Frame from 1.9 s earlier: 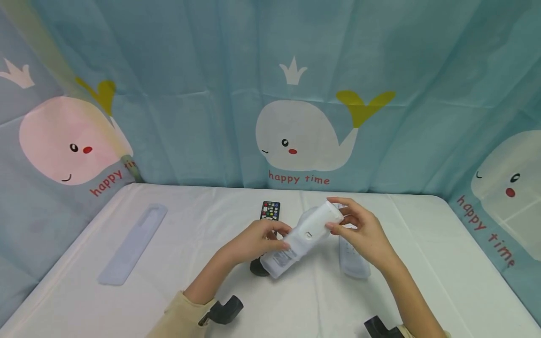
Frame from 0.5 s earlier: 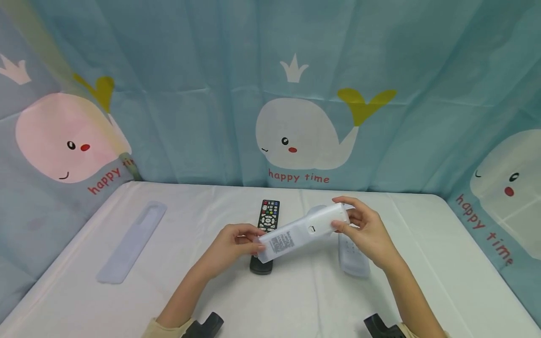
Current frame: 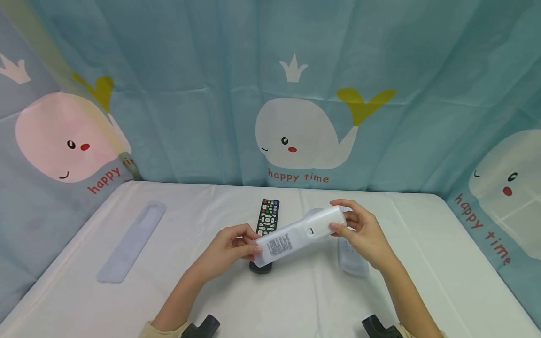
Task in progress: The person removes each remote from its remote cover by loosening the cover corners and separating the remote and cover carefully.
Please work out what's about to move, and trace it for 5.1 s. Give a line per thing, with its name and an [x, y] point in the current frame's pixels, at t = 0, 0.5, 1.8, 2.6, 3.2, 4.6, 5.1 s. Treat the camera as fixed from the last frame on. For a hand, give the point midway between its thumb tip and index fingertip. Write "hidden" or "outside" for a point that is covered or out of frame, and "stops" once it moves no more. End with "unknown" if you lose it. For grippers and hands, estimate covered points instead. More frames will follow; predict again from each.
white remote control: [299, 236] [298, 235] [305, 228] [307, 227] [310, 226] [317, 222] [319, 221]
translucent silicone remote cover: [293, 238] [291, 237] [285, 236] [281, 236] [279, 236] [276, 236] [274, 235]
left hand: [255, 249] [249, 247] [242, 244] [240, 244] [237, 243] stops
right hand: [326, 216] [326, 217] [330, 215] [333, 213] [337, 212] [343, 210] [344, 209]

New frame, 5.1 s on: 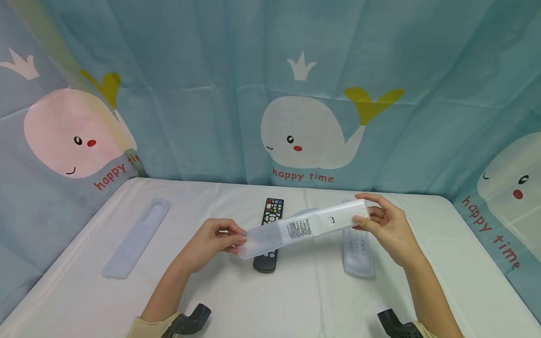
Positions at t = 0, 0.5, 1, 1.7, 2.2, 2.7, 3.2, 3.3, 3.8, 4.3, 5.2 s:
white remote control: [324, 221] [327, 219] [330, 212] [325, 217] [321, 218] [326, 214] [332, 209] [339, 207] [342, 207] [338, 208] [334, 213]
translucent silicone remote cover: [279, 235] [276, 234] [280, 236] [279, 255] [277, 258] [276, 259] [270, 259] [266, 258] [252, 243] [242, 238] [219, 240]
left hand: [239, 241] [236, 240] [243, 248] [270, 253] [273, 250] [271, 249] [266, 249] [263, 248] [248, 235] [237, 231] [215, 232]
right hand: [350, 210] [353, 208] [359, 199] [352, 199] [347, 198] [355, 195] [366, 192] [372, 191] [373, 192] [366, 194] [345, 203]

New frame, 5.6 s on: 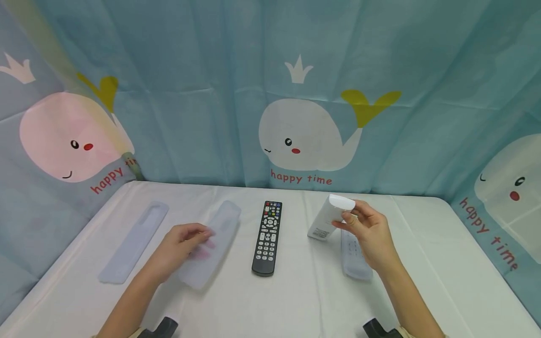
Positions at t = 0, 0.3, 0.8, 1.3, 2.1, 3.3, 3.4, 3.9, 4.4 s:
white remote control: [330, 217] [329, 220] [325, 226] [320, 236] [310, 238] stops
translucent silicone remote cover: [211, 245] [208, 246] [203, 248] [196, 246] [180, 241] stops
left hand: [206, 237] [202, 238] [197, 240] [189, 239] [169, 235] [155, 242] [154, 243] [151, 248] [164, 244]
right hand: [336, 210] [333, 213] [331, 220] [318, 234] [311, 243] [312, 248] [312, 249] [317, 250] [326, 245]

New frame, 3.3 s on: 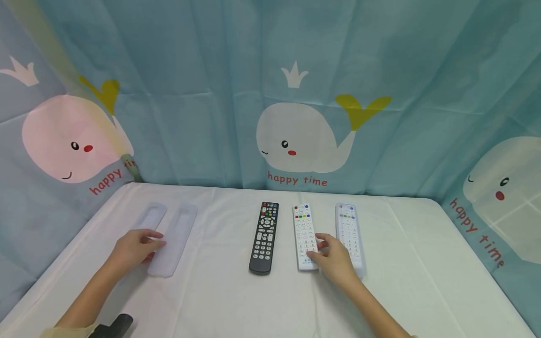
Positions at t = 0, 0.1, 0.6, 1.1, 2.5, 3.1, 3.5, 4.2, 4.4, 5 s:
left hand: [153, 242] [153, 243] [150, 247] [163, 244] [256, 232] [294, 231] [319, 232] [338, 236] [340, 239] [340, 244]
right hand: [308, 247] [308, 248] [313, 249] [321, 244] [355, 225] [357, 223] [361, 222] [362, 226] [360, 229] [356, 235]

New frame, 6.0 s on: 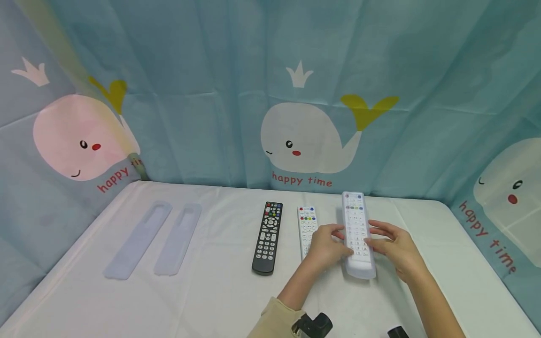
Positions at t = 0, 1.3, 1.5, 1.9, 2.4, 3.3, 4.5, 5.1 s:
white remote control: [358, 235] [363, 220] [364, 220] [364, 219] [367, 237] [358, 240] [359, 246] [360, 250]
translucent silicone remote cover: [358, 238] [363, 223] [363, 223] [364, 221] [367, 237] [358, 240] [359, 246] [360, 248]
left hand: [345, 241] [346, 223] [346, 222] [346, 219] [351, 223] [347, 225] [354, 215] [352, 211]
right hand: [366, 232] [371, 219] [371, 220] [374, 221] [373, 225] [366, 220] [372, 212] [372, 214]

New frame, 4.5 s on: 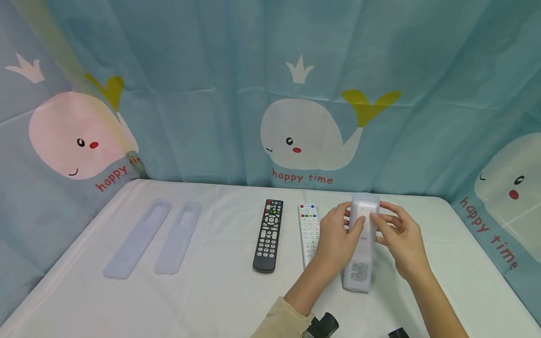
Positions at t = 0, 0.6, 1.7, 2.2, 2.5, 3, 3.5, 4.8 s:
left hand: [356, 212] [354, 209] [349, 210] [347, 210] [347, 211] [345, 220] stops

